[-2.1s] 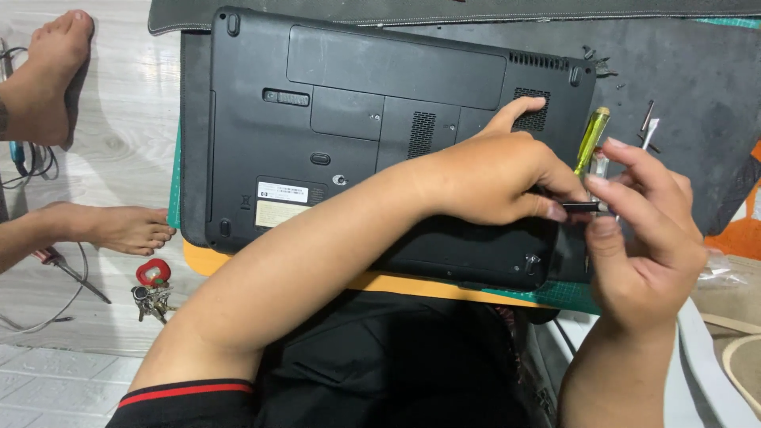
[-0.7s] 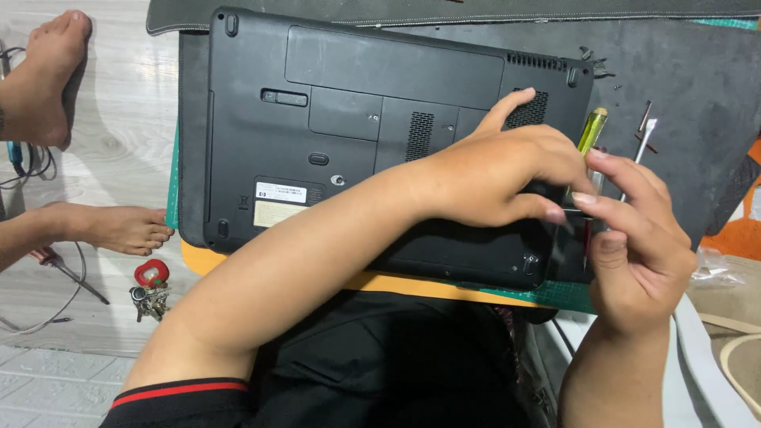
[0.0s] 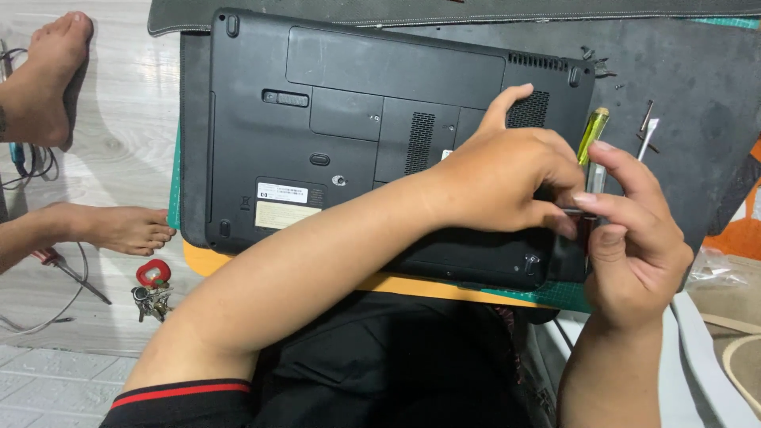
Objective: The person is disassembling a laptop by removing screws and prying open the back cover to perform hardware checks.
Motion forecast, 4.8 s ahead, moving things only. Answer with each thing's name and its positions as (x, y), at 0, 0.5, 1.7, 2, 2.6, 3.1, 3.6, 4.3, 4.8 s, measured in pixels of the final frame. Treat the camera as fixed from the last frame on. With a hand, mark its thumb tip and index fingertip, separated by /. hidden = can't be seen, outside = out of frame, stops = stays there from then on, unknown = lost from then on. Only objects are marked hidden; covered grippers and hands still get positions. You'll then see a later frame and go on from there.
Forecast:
left hand: (561, 224)/(555, 208) (561, 226)/(555, 210) (563, 224)/(587, 204) (567, 234)/(558, 200) (559, 222)/(576, 210) (559, 217)/(568, 215) (559, 220)/(566, 214) (555, 233)/(553, 204) (568, 241)/(552, 209)
right hand: (594, 223)/(579, 201) (587, 225)/(583, 200) (594, 215)/(593, 190) (581, 220)/(580, 198) (588, 219)/(586, 197) (593, 220)/(592, 198) (597, 218)/(593, 193) (572, 220)/(567, 197) (596, 206)/(592, 186)

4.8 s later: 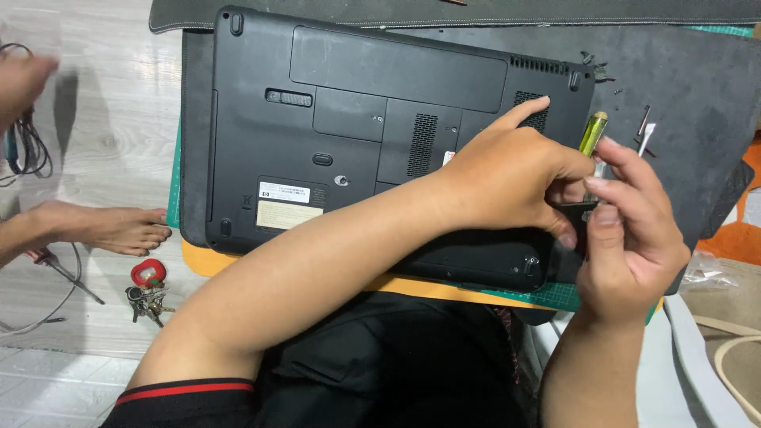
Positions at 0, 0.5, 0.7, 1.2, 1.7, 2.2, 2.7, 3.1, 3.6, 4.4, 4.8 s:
black precision screwdriver with blue cap: (578, 204) (579, 211) (578, 213) (619, 223) (591, 233) (610, 237) (609, 242) (606, 239) (593, 252) (575, 218) hidden
left hand: (568, 240)/(553, 208) outside outside (463, 242)/(495, 190) (467, 247)/(488, 197) (498, 249)/(501, 179) (486, 262)/(487, 169) (500, 256)/(494, 174) (504, 244)/(508, 185) (547, 225)/(566, 228) (562, 218)/(563, 215)
right hand: (596, 205)/(592, 185) (591, 216)/(614, 191) (580, 221)/(611, 192) (638, 223)/(678, 210) (612, 234)/(646, 230) (641, 231)/(668, 222) (630, 241)/(666, 225) (634, 235)/(662, 225) (591, 270)/(638, 246) (586, 252)/(580, 242) (591, 259)/(553, 238)

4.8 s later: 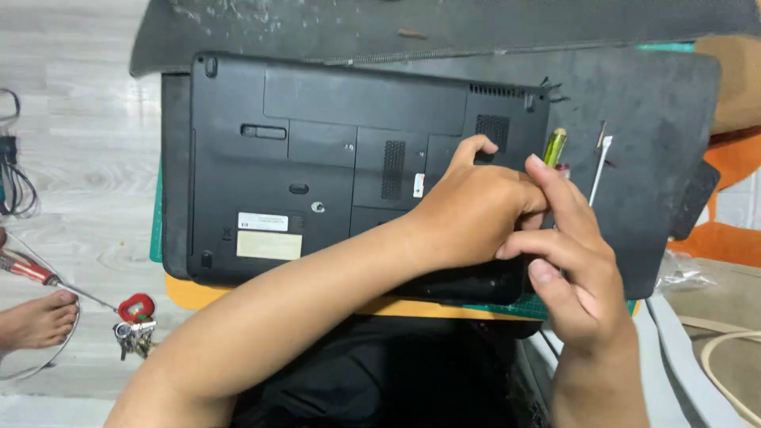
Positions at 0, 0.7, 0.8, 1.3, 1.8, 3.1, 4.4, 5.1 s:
black precision screwdriver with blue cap: hidden hidden hidden hidden (642, 274) (575, 215) (557, 235) (557, 235)
translucent yellow-green tester screwdriver: (554, 151) (554, 151) (554, 151) (554, 151) (554, 151) (554, 151) (615, 168) (523, 335)
left hand: (514, 236)/(513, 233) (496, 232)/(505, 242) (504, 230)/(507, 235) (522, 236)/(506, 219) (490, 285)/(510, 258) (414, 289)/(417, 243) (420, 301)/(413, 242) (447, 305)/(459, 248)
right hand: (532, 273)/(502, 255) (536, 244)/(507, 240) (533, 243)/(507, 241) (533, 235)/(514, 228) (709, 288)/(698, 256) (571, 208)/(585, 190) (628, 169)/(650, 128) (533, 371)/(546, 372)

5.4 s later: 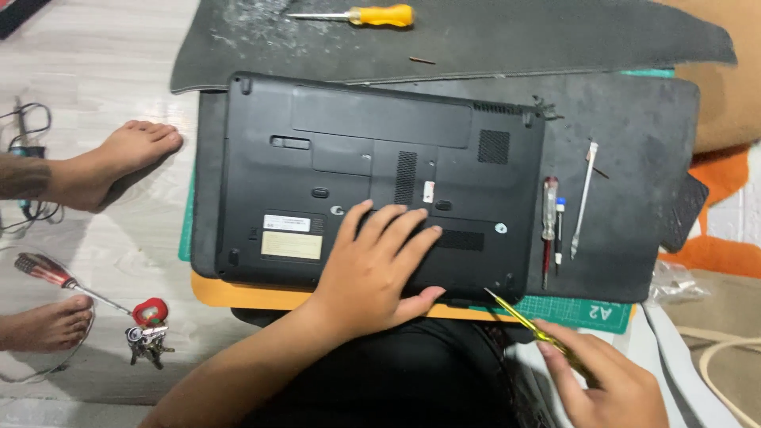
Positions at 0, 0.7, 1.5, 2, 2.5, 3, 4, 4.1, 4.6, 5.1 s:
translucent yellow-green tester screwdriver: (535, 331) (517, 235) (544, 192) (562, 163) stops
screwdriver with orange-yellow handle: (366, 15) (366, 15) (363, 29) (607, 224) (580, 348) (579, 351) (555, 345) (548, 341) (513, 331) (507, 325)
left hand: (436, 287)/(433, 226) (378, 292)/(367, 228) (376, 298)/(363, 235) (391, 288)/(378, 224) (473, 306)/(510, 277) (479, 297)/(514, 265) (510, 284)/(540, 257) (499, 288)/(536, 249) (514, 291)/(524, 281) (491, 293)/(500, 264)
right hand: (547, 355)/(547, 326) (543, 275)/(548, 240) (391, 49)/(394, 14) (635, 246)/(669, 234) (577, 362)/(583, 345) (562, 373)/(564, 348) (541, 352)/(546, 345) (534, 344)/(534, 339) (518, 316)/(504, 307) (511, 317)/(512, 316)

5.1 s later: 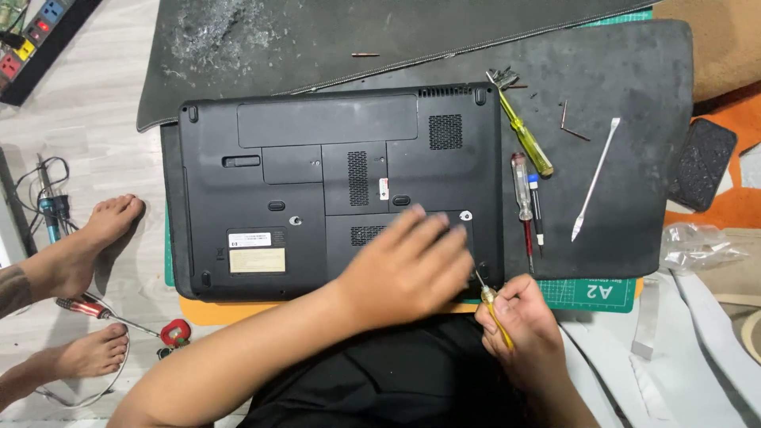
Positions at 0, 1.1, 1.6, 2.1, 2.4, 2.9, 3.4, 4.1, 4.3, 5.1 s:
screwdriver with orange-yellow handle: (493, 310) (553, 339) (598, 289) (515, 304) (527, 333) (528, 380) (477, 306) (438, 306) (420, 318) (681, 214)
left hand: (459, 277)/(460, 247) (440, 282)/(445, 216) (442, 281)/(443, 223) (440, 282)/(443, 224) (443, 273)/(444, 233) (459, 332)/(470, 309) (416, 301)/(427, 297) (410, 319)/(419, 313) (413, 323)/(421, 316) (427, 283)/(431, 224)
right hand: (500, 302)/(502, 301) (570, 370)/(540, 338) (565, 308)/(583, 275) (499, 295)/(506, 301) (512, 333)/(526, 347) (508, 369)/(522, 371) (641, 286)/(608, 274) (573, 330)/(590, 290) (537, 328)/(555, 303) (702, 215)/(729, 241)

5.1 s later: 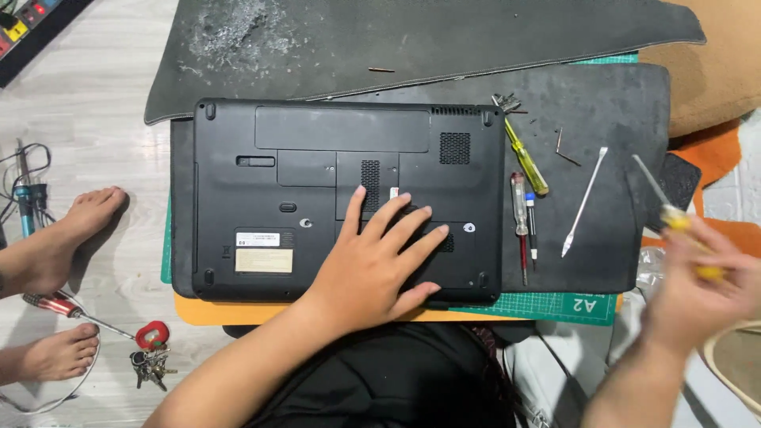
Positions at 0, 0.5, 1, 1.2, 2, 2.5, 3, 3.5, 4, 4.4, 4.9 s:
black precision screwdriver with blue cap: (531, 228) (531, 228) (533, 210) (558, 229) (524, 218) (514, 220) (524, 210) (495, 222) (491, 220) (488, 218) hidden
screwdriver with orange-yellow handle: (686, 233) (551, 187) stops
left hand: (434, 288)/(442, 231) (437, 288)/(440, 232) (441, 284)/(439, 243) (442, 283)/(441, 242) (440, 282)/(444, 243) (436, 279)/(443, 244) (437, 279)/(444, 243) (439, 285)/(444, 243) (438, 281)/(443, 243) (463, 244)/(470, 215) (482, 215)/(482, 215)
right hand: (679, 236)/(703, 260) (589, 230)/(603, 226) (535, 221)/(539, 193) (565, 225)/(562, 191) (541, 214)/(553, 203) (530, 215)/(536, 215) (546, 203)/(558, 194) (517, 228)/(513, 213) (508, 225)/(502, 223) (518, 244)/(493, 219) (501, 236)/(480, 232)

